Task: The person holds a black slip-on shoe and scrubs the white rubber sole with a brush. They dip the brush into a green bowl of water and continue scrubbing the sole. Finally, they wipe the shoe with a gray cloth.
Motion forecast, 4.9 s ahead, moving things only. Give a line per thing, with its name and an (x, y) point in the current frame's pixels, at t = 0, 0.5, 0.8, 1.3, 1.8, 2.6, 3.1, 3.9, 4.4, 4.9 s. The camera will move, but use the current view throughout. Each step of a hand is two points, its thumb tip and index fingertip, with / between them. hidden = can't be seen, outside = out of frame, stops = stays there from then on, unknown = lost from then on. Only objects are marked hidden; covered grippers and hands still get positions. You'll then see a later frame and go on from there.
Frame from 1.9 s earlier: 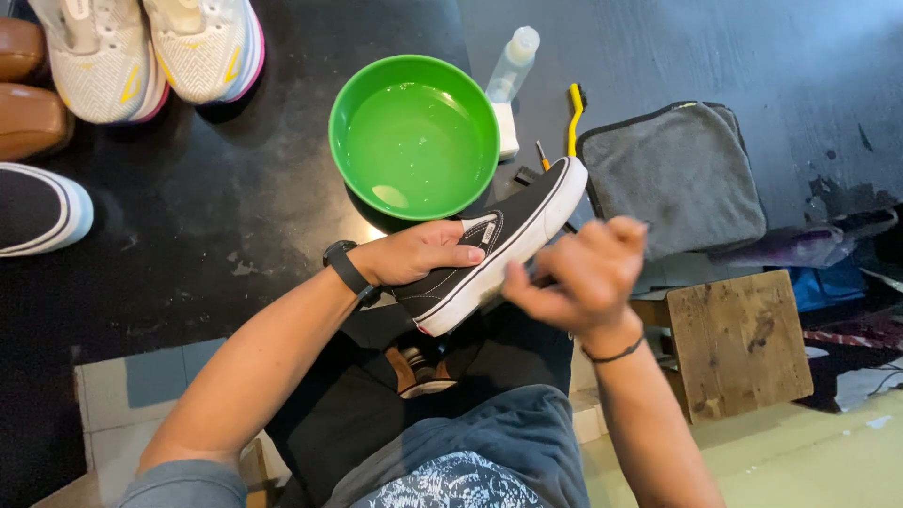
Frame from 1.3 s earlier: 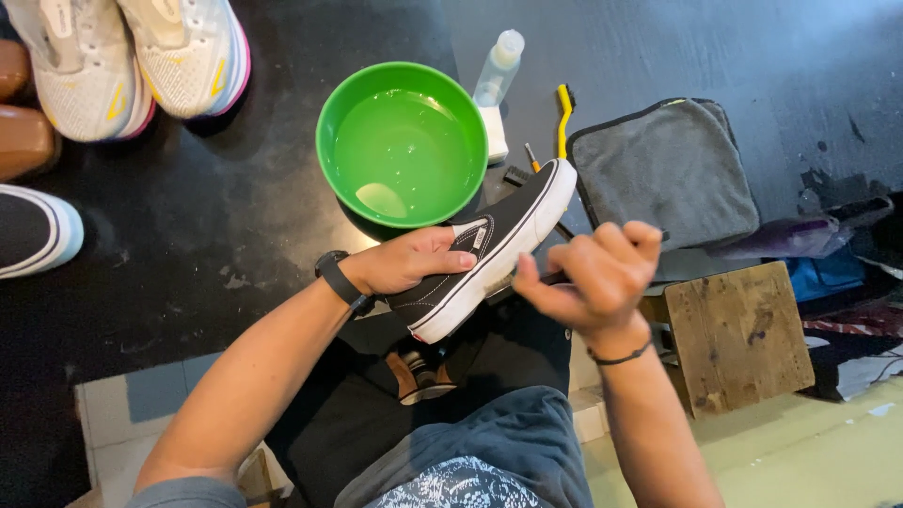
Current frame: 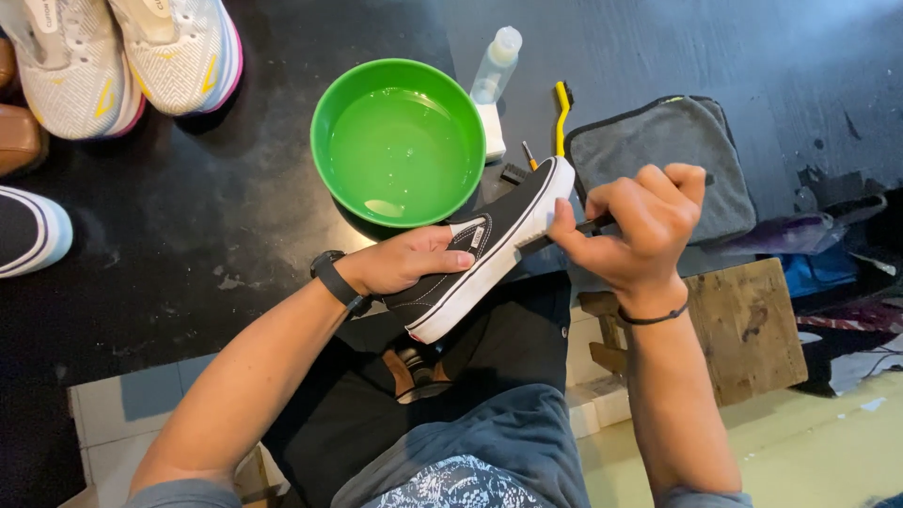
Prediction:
black-handled scrubbing brush: (593, 226) (566, 240) (563, 239) (557, 236) (601, 193) (570, 221) (516, 271) (535, 263) (569, 248) (551, 268)
right hand: (560, 196)/(598, 224) (536, 211)/(572, 237) (531, 209)/(570, 235) (522, 211)/(562, 228) (553, 170)/(603, 187) (536, 196)/(574, 204) (485, 249)/(517, 258) (495, 242)/(533, 249) (530, 222)/(563, 227) (516, 239)/(547, 246)

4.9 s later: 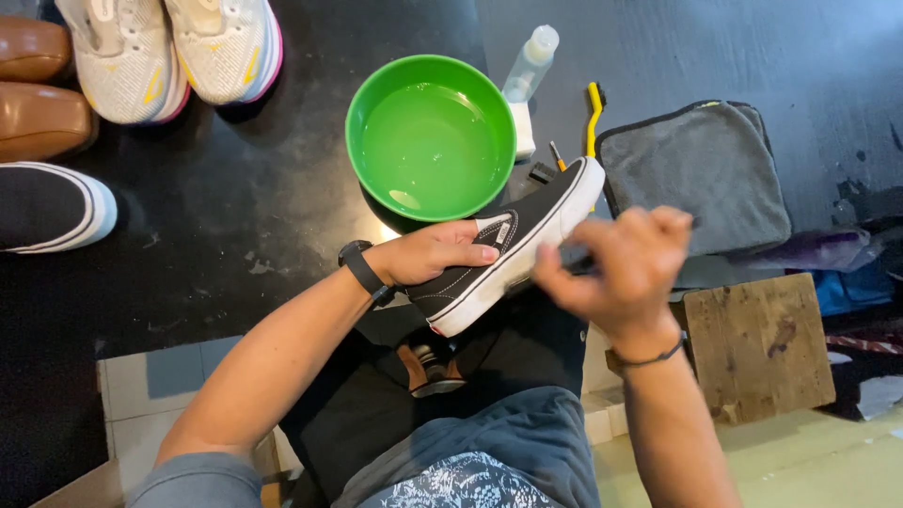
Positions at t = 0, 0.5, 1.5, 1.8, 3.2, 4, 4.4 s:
black-handled scrubbing brush: (577, 267) (561, 285) (603, 254) (611, 252) (640, 231) (576, 264) (638, 232)
right hand: (542, 237)/(573, 244) (524, 262)/(553, 268) (555, 234)/(589, 236) (574, 226)/(606, 228) (611, 200)/(642, 201) (555, 227)/(586, 227) (606, 202)/(638, 201)

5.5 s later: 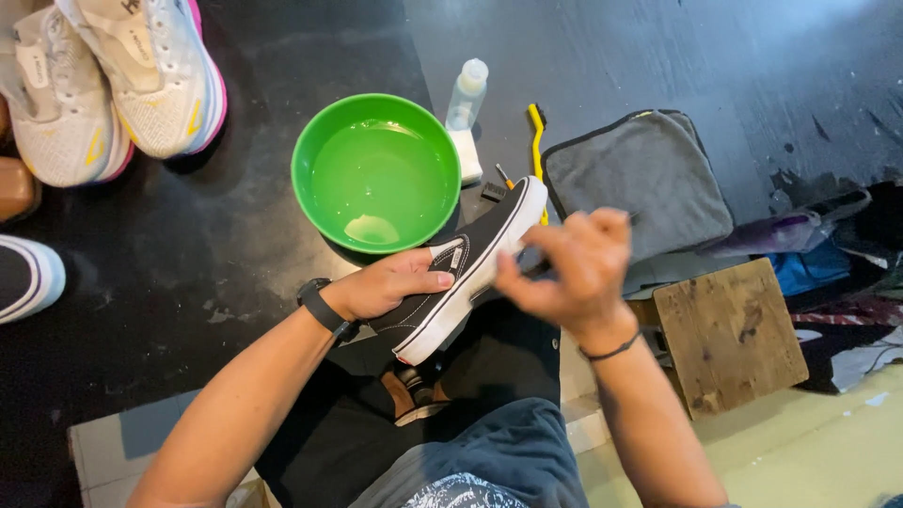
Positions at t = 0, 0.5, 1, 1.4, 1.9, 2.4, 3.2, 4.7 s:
black slip-on shoe with white sole: (464, 270) (464, 268) (463, 267) (464, 268) (465, 268) (457, 287) (457, 284) (462, 267)
black-handled scrubbing brush: (535, 271) (562, 233) (562, 221) (531, 268) (566, 254) (438, 175) (449, 175) (520, 275)
left hand: (453, 278)/(478, 268) (453, 278)/(477, 270) (452, 278)/(474, 269) (454, 276)/(476, 271) (452, 278)/(474, 272) (448, 269)/(459, 267) (451, 266)/(449, 271) (453, 277)/(476, 269)
right hand: (500, 246)/(525, 242) (520, 210)/(546, 199) (528, 197)/(553, 180) (496, 245)/(523, 234) (533, 223)/(559, 224) (449, 171)/(450, 159) (457, 169)/(460, 160) (491, 254)/(517, 252)

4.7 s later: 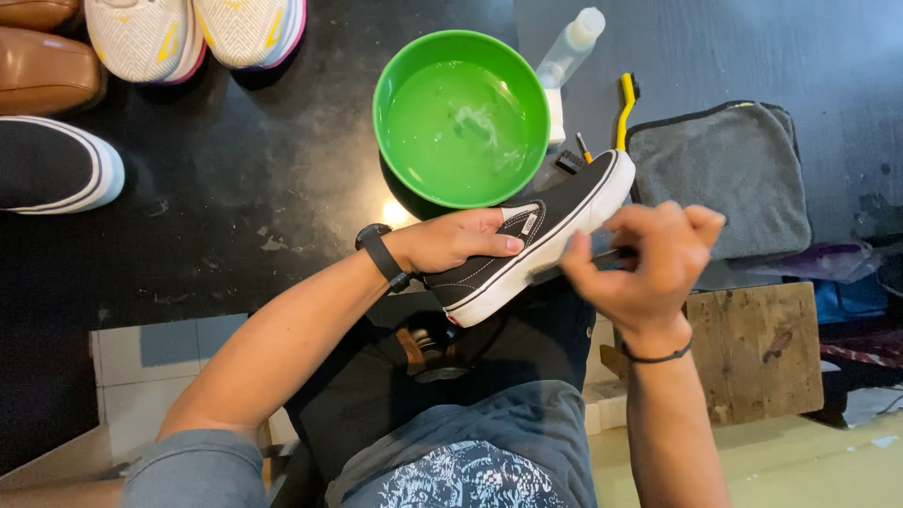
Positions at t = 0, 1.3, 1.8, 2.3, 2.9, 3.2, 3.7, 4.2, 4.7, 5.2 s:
black-handled scrubbing brush: (608, 255) (539, 286) (531, 294) (486, 314) (501, 315) (502, 324) (592, 288) (569, 298) (586, 279) (539, 303)
left hand: (523, 246)/(546, 242) (526, 247)/(528, 250) (520, 245)/(516, 252) (522, 245)/(524, 250) (529, 249)/(526, 254) (525, 249)/(532, 251) (510, 245)/(519, 245) (477, 318)/(464, 269) (490, 315)/(454, 273) (488, 313)/(455, 275)
right hand: (578, 228)/(610, 230) (512, 260)/(535, 254) (507, 265)/(525, 259) (469, 295)/(481, 290) (489, 290)/(501, 290) (502, 287)/(515, 288) (579, 255)/(595, 252) (549, 268)/(568, 265) (569, 251)/(587, 250) (520, 275)/(529, 275)

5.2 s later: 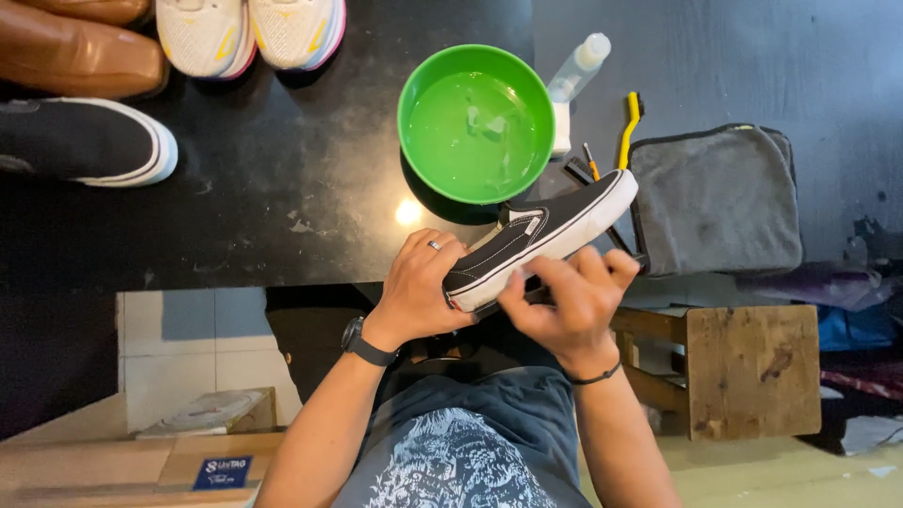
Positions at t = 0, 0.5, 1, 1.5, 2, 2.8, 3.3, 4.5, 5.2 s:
black-handled scrubbing brush: (536, 294) (590, 274) (557, 285) (542, 289) (570, 275) (516, 306) (587, 275) (595, 263) (597, 252)
left hand: (491, 303)/(463, 267) (491, 299)/(460, 264) (490, 301)/(459, 265) (489, 301)/(461, 265) (489, 300)/(461, 265) (469, 295)/(460, 266) (486, 298)/(460, 267) stops
right hand: (521, 268)/(528, 268) (575, 248)/(593, 243) (539, 261)/(554, 259) (527, 267)/(539, 265) (555, 251)/(570, 246) (500, 282)/(507, 282) (571, 251)/(589, 251) (580, 238)/(594, 234) (587, 225)/(596, 222)

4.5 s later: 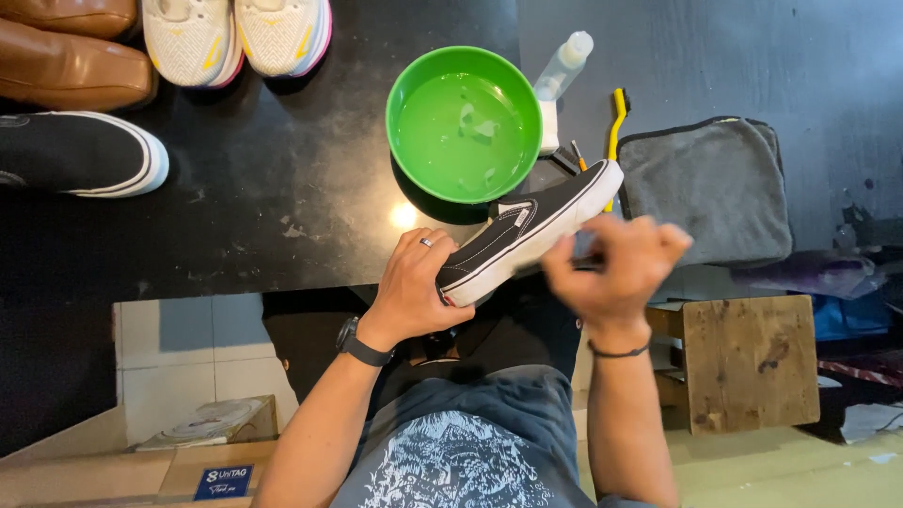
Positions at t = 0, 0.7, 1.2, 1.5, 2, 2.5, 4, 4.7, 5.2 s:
black-handled scrubbing brush: (586, 258) (587, 248) (608, 238) (614, 232) (597, 245) (629, 226) (606, 255) (605, 263) (598, 266)
right hand: (570, 234)/(583, 230) (577, 221)/(585, 218) (595, 208)/(609, 202) (601, 204)/(615, 197) (585, 218)/(597, 209) (615, 195)/(631, 180) (599, 223)/(611, 218) (601, 231)/(608, 232) (594, 233)/(601, 234)

